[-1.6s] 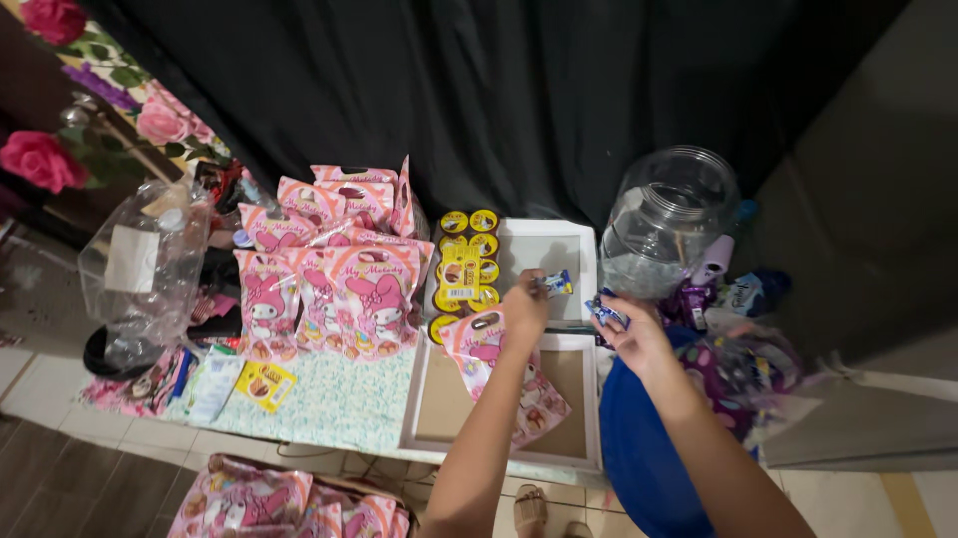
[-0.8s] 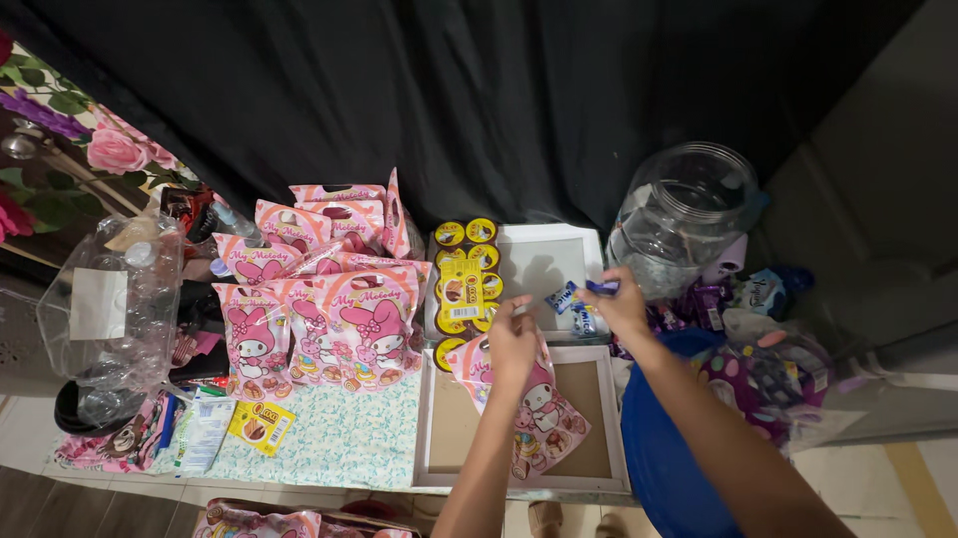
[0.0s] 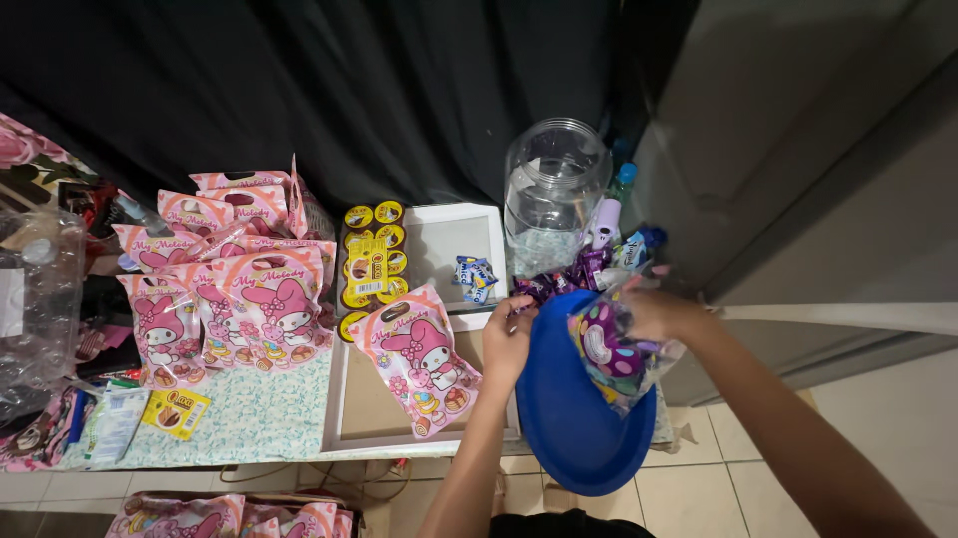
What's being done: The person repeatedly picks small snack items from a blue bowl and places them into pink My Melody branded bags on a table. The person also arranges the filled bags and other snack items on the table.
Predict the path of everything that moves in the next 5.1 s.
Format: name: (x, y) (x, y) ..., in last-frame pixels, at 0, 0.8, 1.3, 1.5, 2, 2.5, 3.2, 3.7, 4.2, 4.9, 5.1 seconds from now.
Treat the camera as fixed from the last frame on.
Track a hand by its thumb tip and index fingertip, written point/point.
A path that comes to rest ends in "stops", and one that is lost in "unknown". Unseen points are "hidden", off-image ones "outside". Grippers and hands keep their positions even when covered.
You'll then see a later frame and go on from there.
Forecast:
handful of blue candy packets: hidden (665, 261) (529, 267) (526, 272) (497, 269) (472, 272) stops
handful of blue candy packets: hidden hidden hidden hidden hidden hidden hidden hidden hidden (703, 272) (651, 279)
left hand: (528, 312)/(529, 300) (534, 304)/(538, 292) (465, 264)/(469, 268) (451, 250)/(442, 254) (463, 260)/(461, 259) (456, 283)/(456, 276) (534, 277)/(538, 270) (558, 343)/(559, 331) (568, 344)/(566, 332) (560, 325)/(555, 313) (551, 304)/(554, 297)
right hand: (630, 325)/(622, 302) (663, 283)/(660, 258) (524, 273)/(518, 256) (515, 273)/(523, 255) (492, 273)/(501, 261) (518, 287)/(517, 272) (563, 282)/(556, 246) (683, 318)/(681, 318) (628, 339)/(611, 321) (719, 285)/(683, 264) (641, 276)/(630, 268)

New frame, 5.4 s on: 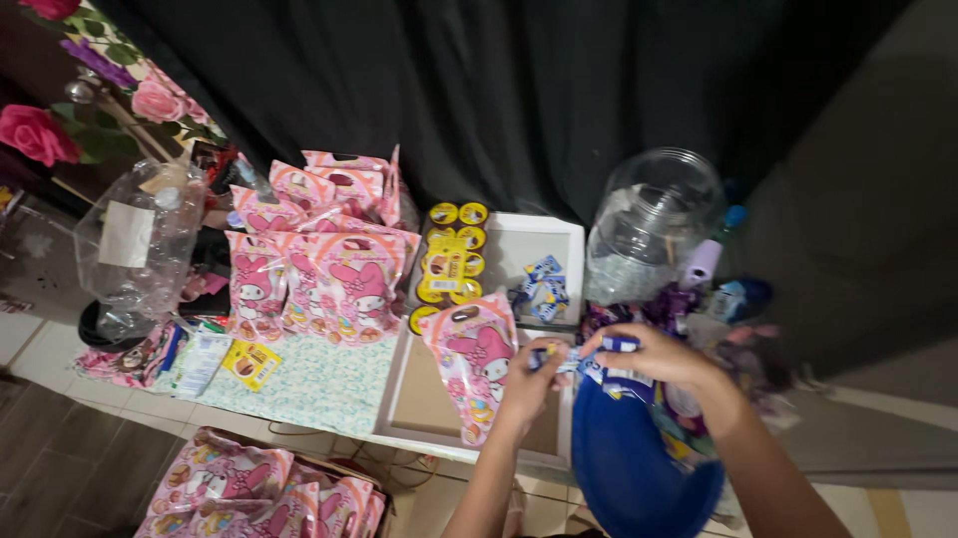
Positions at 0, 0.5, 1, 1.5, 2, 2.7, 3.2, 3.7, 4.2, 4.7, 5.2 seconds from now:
clear candy bag with purple polka-dot print: (704, 396) (704, 396) (704, 396) (704, 396) (704, 396) (704, 396) (704, 396) (714, 390) (682, 393) (665, 410) (663, 408)
handful of blue candy packets: (614, 359) (548, 289) (553, 261) (554, 230) (551, 248) (530, 266) (533, 275) stops
left hand: (565, 350)/(564, 345) (453, 305)/(459, 307) (446, 302)/(451, 308) (441, 302)/(447, 307) (459, 291)/(465, 296) (469, 277)/(483, 283) (547, 260)/(530, 238) (794, 342)/(791, 319) (640, 356)/(674, 329) (623, 426)/(641, 366) (632, 424)/(662, 362)
right hand: (600, 359)/(589, 352) (559, 295)/(550, 281) (549, 247)/(555, 241) (552, 226)/(560, 222) (537, 250)/(562, 239) (537, 262)/(539, 252) (622, 333)/(619, 313) (755, 434)/(744, 393) (753, 477)/(746, 461) (767, 484)/(725, 464) (671, 461)/(653, 382)

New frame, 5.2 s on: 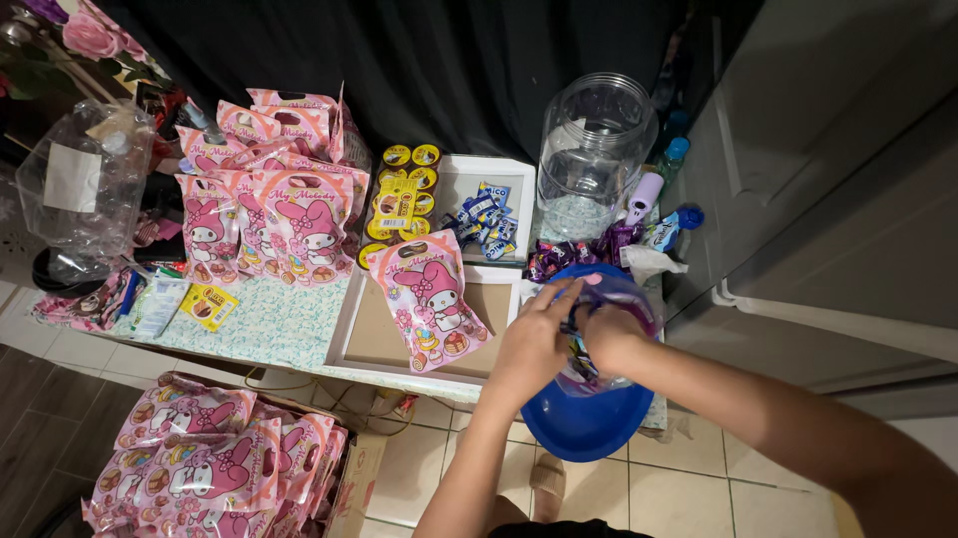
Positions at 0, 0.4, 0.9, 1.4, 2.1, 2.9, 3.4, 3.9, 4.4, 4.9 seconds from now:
pink My Melody bag: (428, 299) (428, 299) (428, 299) (428, 299) (445, 304) (385, 301) (388, 322) (371, 332) (375, 338) (379, 319)
clear candy bag with purple polka-dot print: (602, 338) (606, 333) (606, 331) (639, 315) (648, 307) stops
left hand: (554, 339)/(581, 279) (559, 336)/(581, 283) (562, 328)/(583, 277) (635, 253)/(651, 224) (435, 300)/(415, 298) (345, 273)/(337, 276) (371, 315)/(382, 318) (364, 324)/(355, 350) (377, 357)/(377, 361) (381, 327)/(371, 333)
right hand: (605, 384)/(593, 314) (625, 330)/(590, 307) (625, 319)/(598, 295) (670, 335)/(676, 334) (505, 272)/(502, 239) (395, 290)/(415, 284) (387, 322)/(389, 320) (382, 342)/(383, 319) (382, 350)/(375, 327) (395, 312)/(392, 289)

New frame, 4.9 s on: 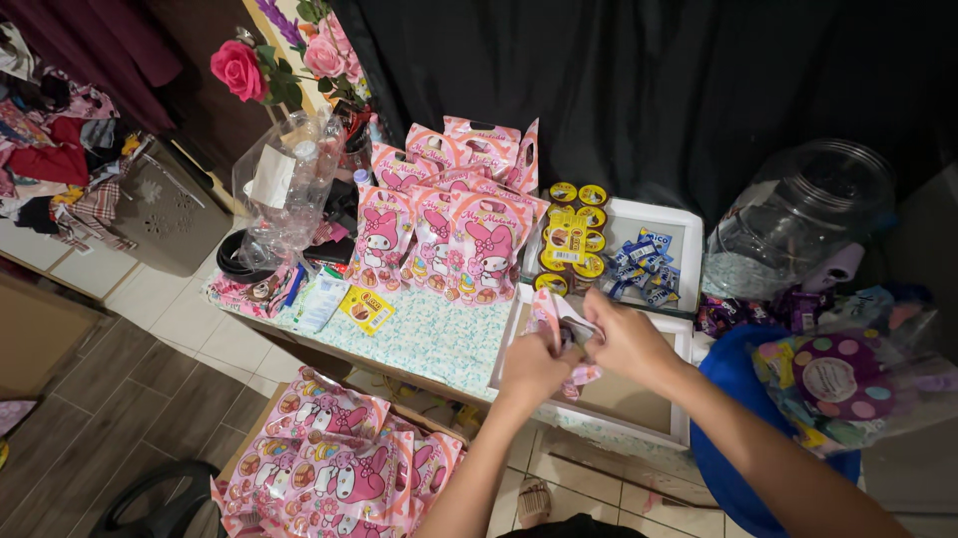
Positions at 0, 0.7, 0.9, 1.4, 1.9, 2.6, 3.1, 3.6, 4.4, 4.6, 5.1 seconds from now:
pink My Melody bag: (564, 344) (572, 333) (582, 323) (577, 308) (573, 311) (560, 309) (559, 305) (559, 306) (560, 303) (560, 304) (566, 308)
blue candy packet: hidden hidden hidden (646, 251) (568, 310) hidden hidden hidden hidden hidden hidden
left hand: (577, 353)/(558, 357) (558, 315)/(555, 314) (544, 321)/(555, 309) (547, 327)/(560, 297) (562, 331)/(565, 299) (556, 302)/(539, 273) (548, 284)/(543, 280) (556, 281)/(547, 280) (554, 280)/(546, 273) (553, 281)/(544, 272) (551, 283)/(541, 280)
right hand: (593, 340)/(596, 317) (602, 329)/(581, 317) (643, 263)/(634, 260) (636, 280)/(629, 261) (586, 314)/(578, 300) (576, 305)/(579, 294) (560, 285)/(563, 278) (563, 285)/(564, 278) (561, 282)/(565, 276) (557, 283)/(564, 275) (586, 296)/(593, 290)

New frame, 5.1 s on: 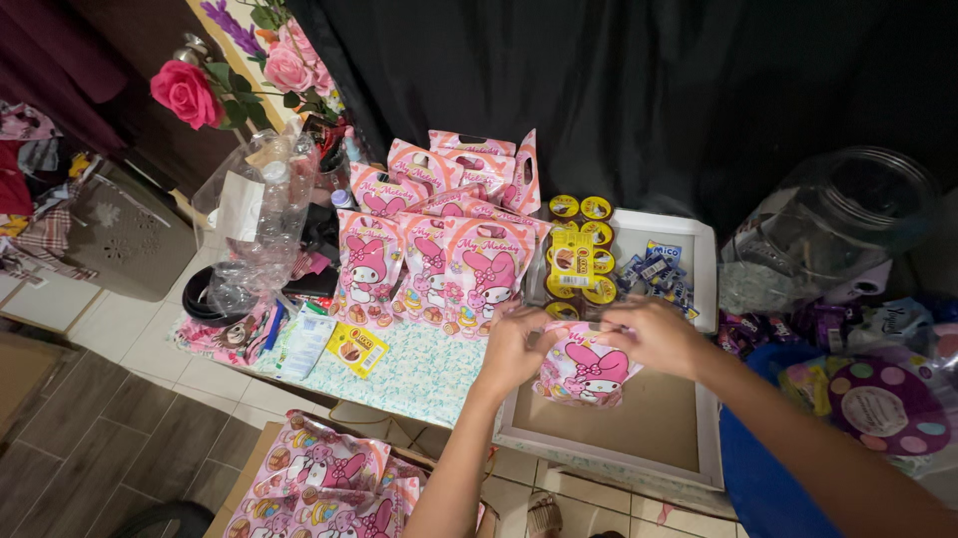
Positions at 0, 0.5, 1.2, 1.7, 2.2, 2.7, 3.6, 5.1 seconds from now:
pink My Melody bag: (585, 363) (591, 361) (585, 371) (599, 382) (608, 377) (607, 361) (594, 375) (594, 375)
clear candy bag with purple polka-dot print: (874, 407) (874, 407) (874, 407) (874, 407) (874, 407) (874, 407) (874, 407) (903, 422)
left hand: (566, 334)/(554, 329) (549, 334)/(539, 324) (618, 363)/(611, 345) (616, 364)/(616, 360) (593, 356)/(594, 351) (557, 343)/(568, 332) (632, 313)/(632, 280) (860, 394)/(878, 357)
right hand: (603, 341)/(610, 333) (643, 343)/(647, 328) (615, 350)/(617, 348) (631, 371)/(647, 372) (647, 365)/(659, 362) (662, 345)/(666, 341) (898, 358)/(894, 315) (955, 416)/(900, 371)

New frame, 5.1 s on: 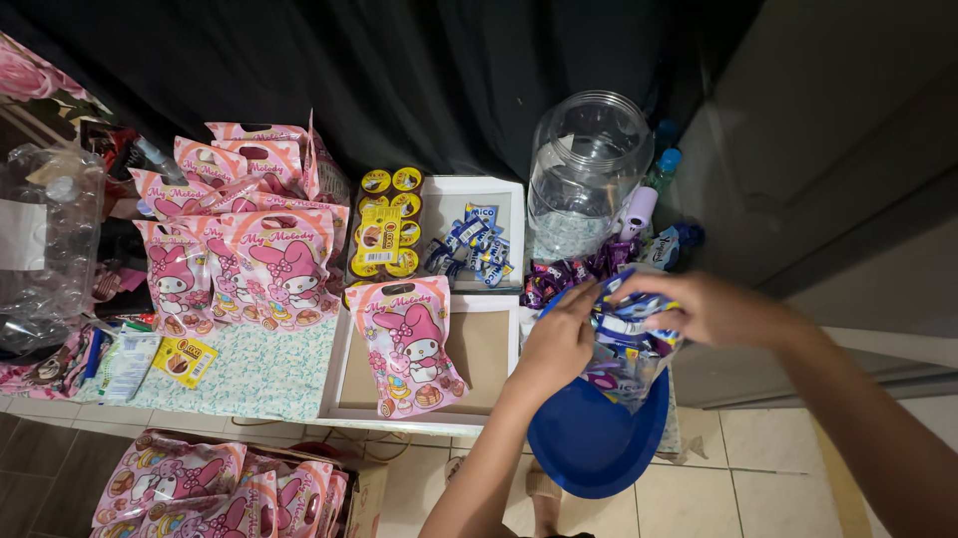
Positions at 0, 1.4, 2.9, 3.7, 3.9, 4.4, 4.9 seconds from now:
clear candy bag with purple polka-dot print: (629, 341) (647, 330) (647, 330) (640, 330) (649, 340) (640, 341) (636, 348)
handful of blue candy packets: (635, 309) (531, 330) (500, 327) (489, 338) stops
left hand: (583, 324)/(598, 287) (493, 330)/(489, 321) (489, 345)/(484, 343) (556, 325)/(556, 307) (662, 307)/(652, 280) (608, 340)/(610, 286) (602, 335)/(599, 286)
right hand: (654, 329)/(617, 297) (537, 340)/(527, 309) (523, 317)/(526, 304) (714, 300)/(693, 290) (659, 322)/(652, 310) (628, 365)/(608, 331) (652, 299)/(639, 279)

